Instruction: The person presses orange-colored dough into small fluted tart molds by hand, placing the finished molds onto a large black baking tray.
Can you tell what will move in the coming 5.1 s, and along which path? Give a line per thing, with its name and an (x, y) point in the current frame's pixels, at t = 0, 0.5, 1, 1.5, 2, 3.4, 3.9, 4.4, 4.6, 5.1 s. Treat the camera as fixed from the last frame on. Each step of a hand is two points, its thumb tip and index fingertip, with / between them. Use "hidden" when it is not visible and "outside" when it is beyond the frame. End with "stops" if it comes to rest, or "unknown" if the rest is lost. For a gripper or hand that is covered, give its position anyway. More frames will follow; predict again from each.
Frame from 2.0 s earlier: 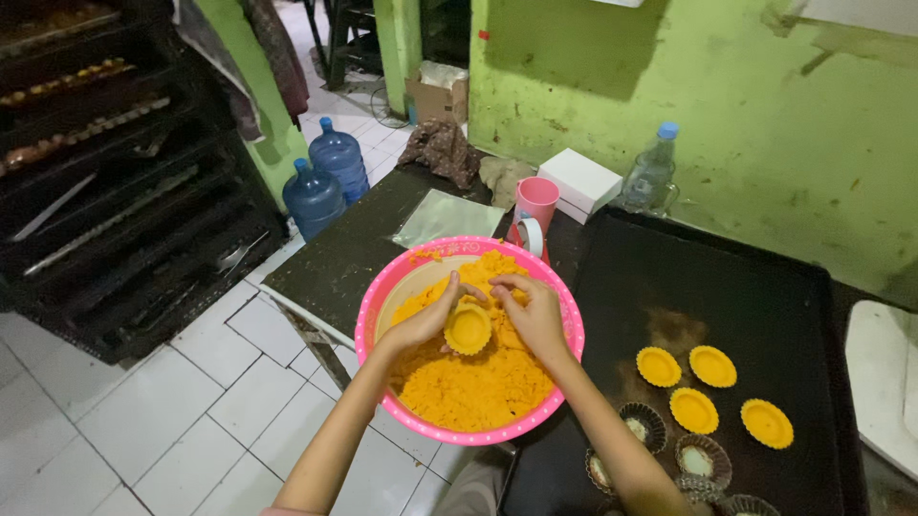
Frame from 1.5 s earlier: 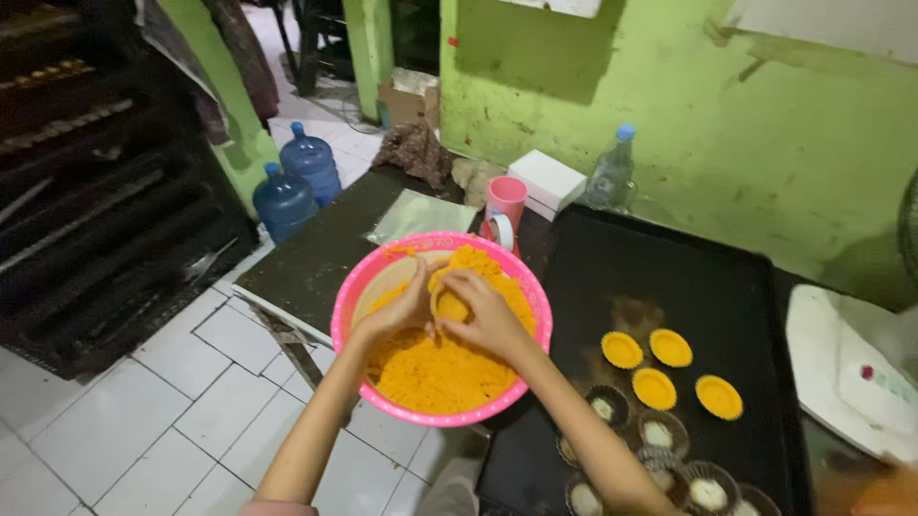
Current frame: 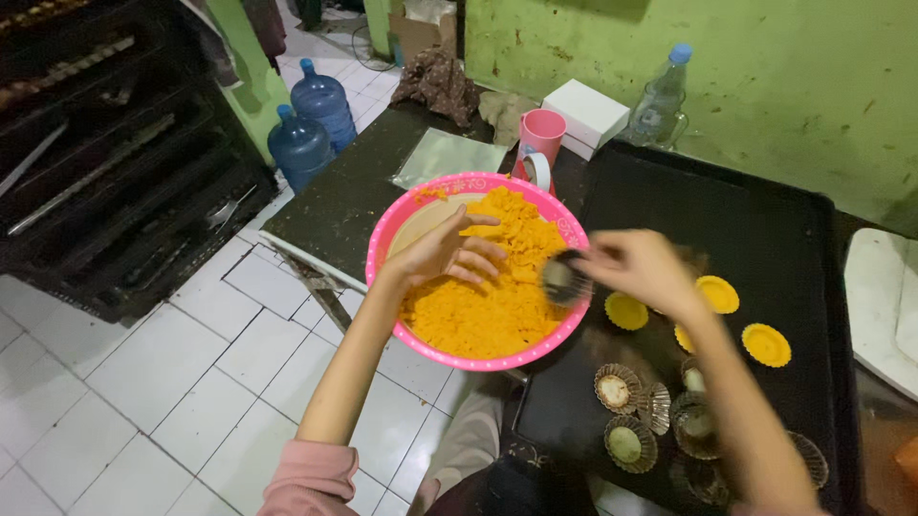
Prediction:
dark fluted metal tart mold: (565, 278) (410, 199) (414, 203) (414, 206) (423, 207) (444, 218) (464, 227) (446, 219) (438, 216) (469, 214)
lump of orange dough: hidden hidden hidden (431, 308) (477, 285) (525, 268) (480, 208) (448, 215) (435, 218) (466, 218)
left hand: (462, 204)/(500, 221) (382, 183)/(406, 184) (391, 187)/(409, 190) (395, 187)/(417, 191) (408, 186)/(427, 192) (443, 195)/(444, 193) (450, 184)/(473, 202) (413, 193)/(422, 189) (403, 189)/(445, 197) (487, 225)/(481, 190)
right hand: (586, 262)/(597, 271) (426, 268)/(409, 255) (401, 282)/(405, 278) (439, 326)/(423, 299) (469, 304)/(450, 284) (524, 222)/(496, 258) (504, 177)/(478, 181) (426, 223)/(405, 191) (421, 226)/(416, 191) (468, 201)/(464, 195)

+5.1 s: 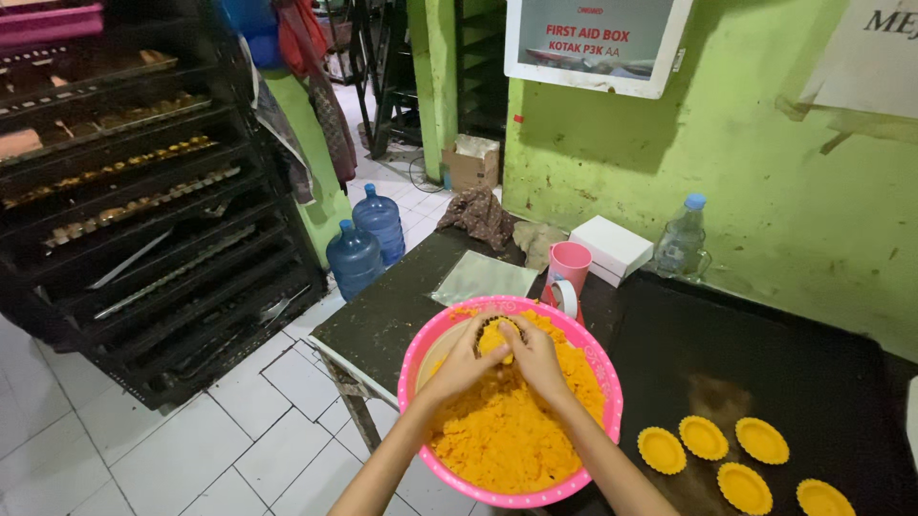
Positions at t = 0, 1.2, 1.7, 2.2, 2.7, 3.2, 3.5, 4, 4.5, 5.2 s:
left hand: (512, 348)/(508, 315) (485, 334)/(484, 324) (495, 348)/(486, 323) (500, 349)/(494, 320) (487, 337)/(488, 327) (494, 340)/(483, 318) (484, 332)/(485, 319) (492, 341)/(487, 320) stops
right hand: (496, 324)/(493, 317) (489, 334)/(494, 327) (503, 335)/(507, 335) (503, 335)/(500, 328) (491, 338)/(493, 321) (500, 334)/(501, 330) (490, 335)/(500, 321) (498, 337)/(497, 324) (493, 337)/(496, 325) (497, 336)/(507, 330)

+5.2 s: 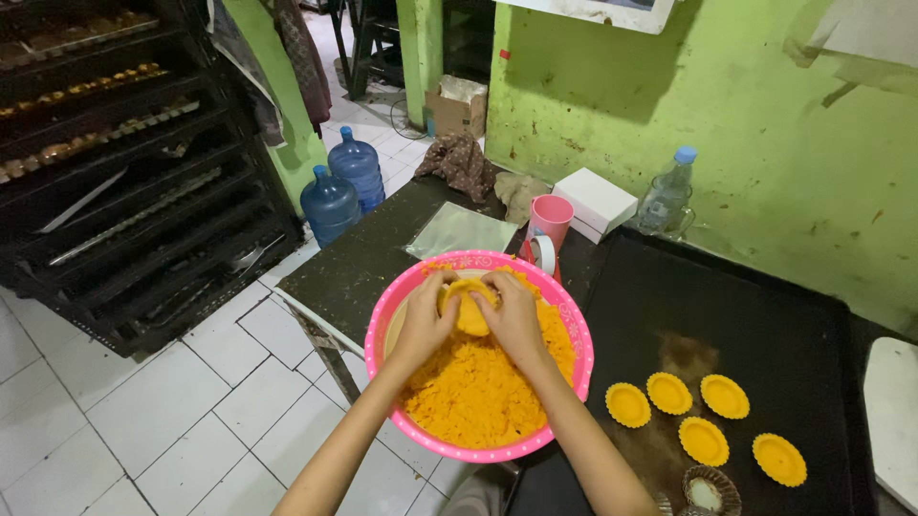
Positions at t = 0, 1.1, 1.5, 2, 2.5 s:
left hand: (458, 297)/(458, 279) (465, 312)/(476, 266) (464, 309)/(475, 269) (462, 305)/(471, 264) (465, 308)/(467, 260)

